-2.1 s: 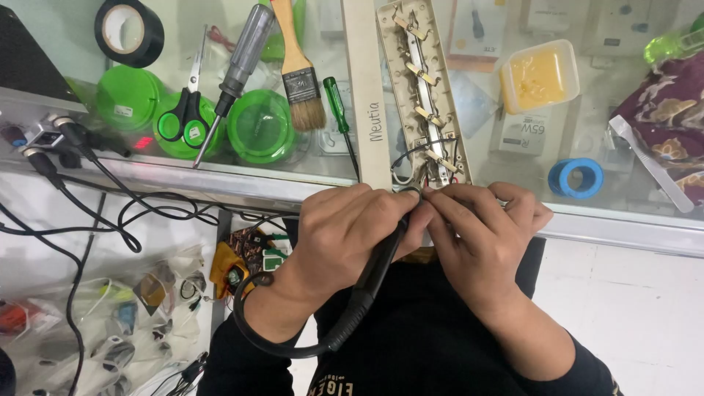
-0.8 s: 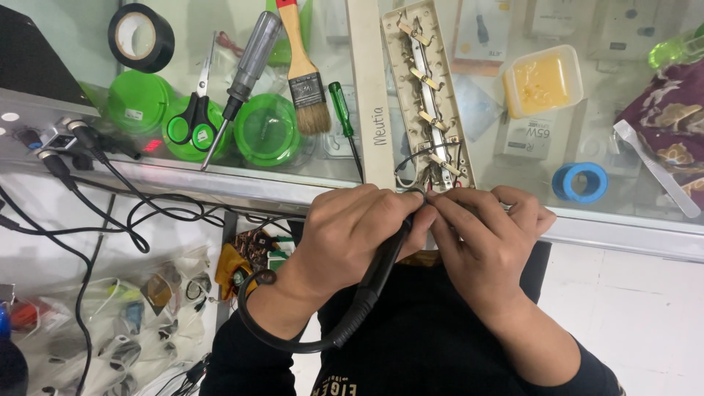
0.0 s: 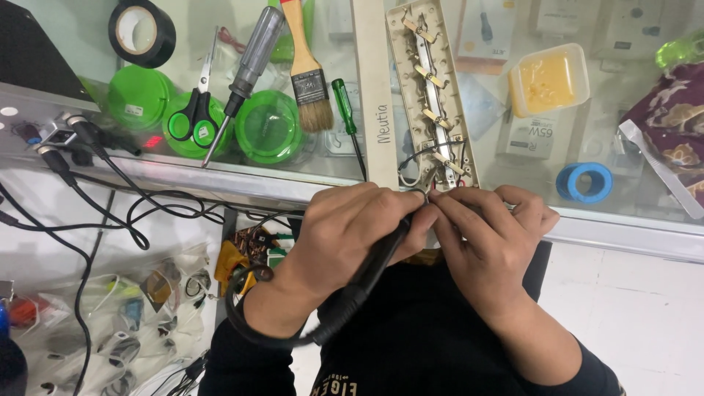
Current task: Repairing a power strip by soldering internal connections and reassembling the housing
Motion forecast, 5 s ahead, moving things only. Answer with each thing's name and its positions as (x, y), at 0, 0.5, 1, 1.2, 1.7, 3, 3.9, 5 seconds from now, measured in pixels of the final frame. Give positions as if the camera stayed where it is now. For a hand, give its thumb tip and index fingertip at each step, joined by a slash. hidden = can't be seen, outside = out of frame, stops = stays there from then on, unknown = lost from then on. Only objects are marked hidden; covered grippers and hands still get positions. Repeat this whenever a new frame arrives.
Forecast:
black soldering iron: (381, 255) (368, 254) (386, 262) (384, 266) (378, 255) (549, 248) (322, 283) (328, 240)
left hand: (433, 204)/(421, 204) (426, 206)/(416, 204) (427, 224)/(419, 219) (425, 231)/(420, 220) (422, 226)/(417, 212) (549, 261)/(493, 203) (359, 268)/(356, 242) (349, 237)/(348, 214)
right hand: (442, 196)/(436, 204) (439, 199)/(436, 205) (440, 202)/(438, 211) (440, 201)/(439, 211) (443, 199)/(440, 209) (490, 209)/(473, 224) (438, 210)/(451, 208) (444, 201)/(441, 203)

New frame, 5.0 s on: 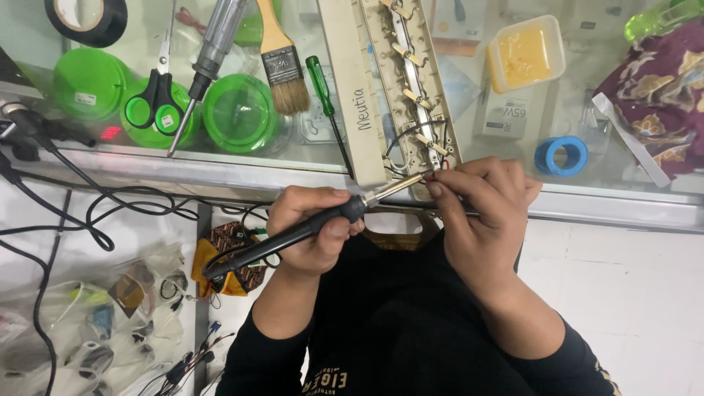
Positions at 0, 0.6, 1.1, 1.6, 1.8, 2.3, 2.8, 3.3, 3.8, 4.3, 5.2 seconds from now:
black soldering iron: (319, 224) (315, 230) (312, 230) (310, 230) (311, 230) (316, 227) (314, 227) (318, 226) (316, 228) (267, 224) (79, 329)
left hand: (341, 219)/(337, 197) (343, 225)/(338, 199) (340, 223)/(334, 200) (340, 225)/(334, 200) (340, 223)/(334, 200) (348, 223)/(342, 198) (346, 224)/(339, 196) (351, 222)/(345, 197) (348, 220)/(342, 197) (275, 229)/(267, 202) (96, 315)/(77, 302)

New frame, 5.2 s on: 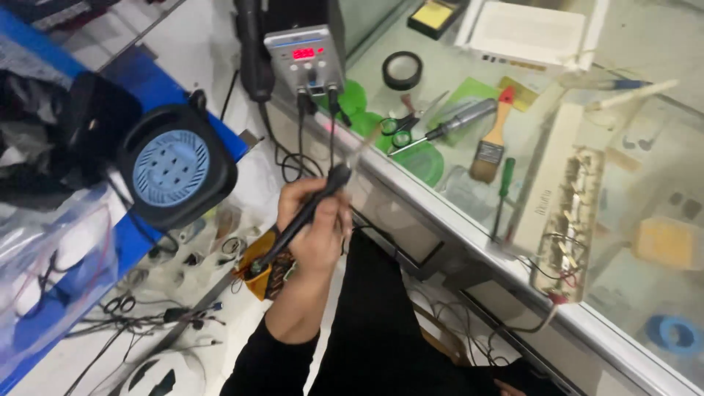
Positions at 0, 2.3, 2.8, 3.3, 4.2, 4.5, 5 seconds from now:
black soldering iron: (319, 199) outside outside hidden hidden hidden hidden
left hand: (332, 198)/(323, 187) (298, 64)/(297, 24) (303, 75)/(297, 25) (456, 262)/(459, 245) (518, 229)/(519, 210) (503, 200)/(539, 186) (514, 273)/(514, 272)

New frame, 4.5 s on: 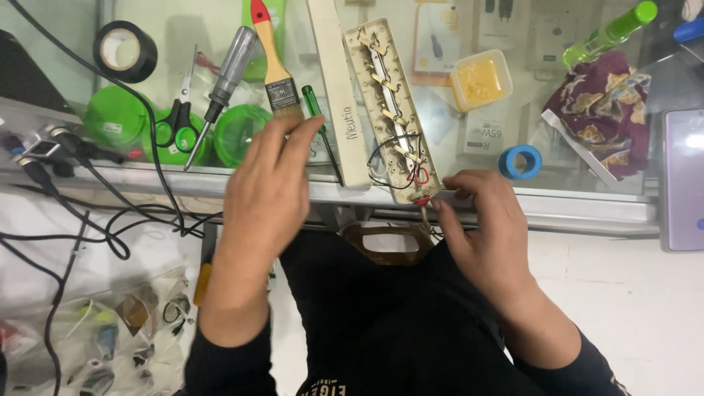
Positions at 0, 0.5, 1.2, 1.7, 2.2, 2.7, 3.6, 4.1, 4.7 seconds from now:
left hand: (304, 154)/(321, 119) (357, 222)/(359, 218) (387, 276)/(387, 267) (403, 207)/(388, 183) (421, 186)/(419, 173) (420, 193)/(422, 178) (413, 188)/(416, 180) (410, 188)/(417, 177) (404, 185)/(415, 177)
right hand: (439, 196)/(447, 180) (554, 197)/(557, 192) (554, 139)/(566, 131) (546, 167)/(543, 165) (444, 197)/(438, 181) (457, 186)/(437, 172) (463, 205)/(431, 190) (461, 213)/(440, 194) (440, 211)/(426, 186)

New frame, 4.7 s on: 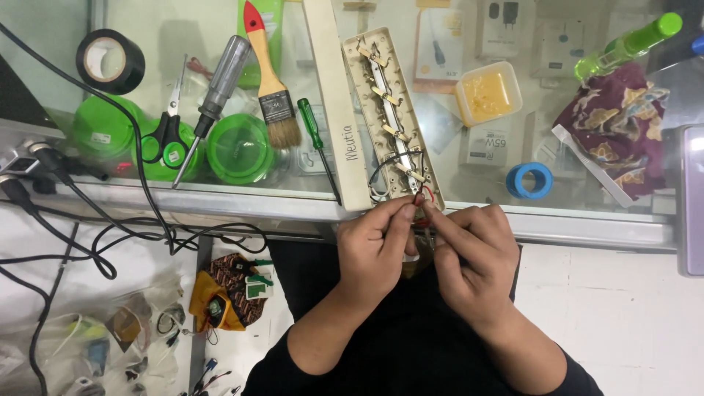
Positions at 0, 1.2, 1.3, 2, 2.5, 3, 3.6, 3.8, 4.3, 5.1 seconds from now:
small clear plastic piece: hidden hidden (574, 150) (438, 196) (428, 196) (427, 201) (463, 187) (440, 195) (430, 198) (430, 201)
right hand: (446, 234)/(431, 207) (612, 172)/(607, 150) (591, 161)/(590, 144) (458, 198)/(447, 193) (447, 201)/(435, 195) (444, 206)/(429, 195) (469, 189)/(467, 185) (455, 199)/(447, 193) (445, 198)/(436, 194) (441, 201)/(436, 197)

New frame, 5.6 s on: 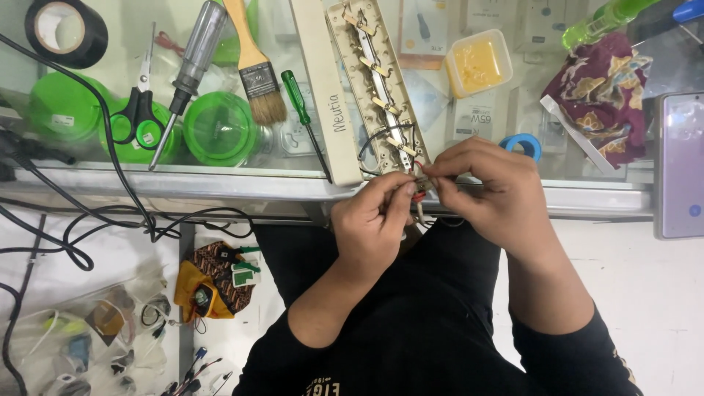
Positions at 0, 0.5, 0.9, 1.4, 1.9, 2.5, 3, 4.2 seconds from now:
left hand: (410, 186)/(411, 178) (412, 187)/(413, 169) (412, 184)/(414, 174) (406, 183)/(413, 174) (408, 182)/(412, 172) (410, 181)/(415, 175) (411, 175)/(417, 172) (358, 237)/(350, 207)
right hand: (430, 178)/(429, 174) (442, 171)/(437, 169) (445, 169)/(442, 167) (437, 174)/(431, 172) (432, 184)/(423, 174) (438, 166)/(436, 159) (427, 169)/(431, 159) (491, 174)/(482, 158)

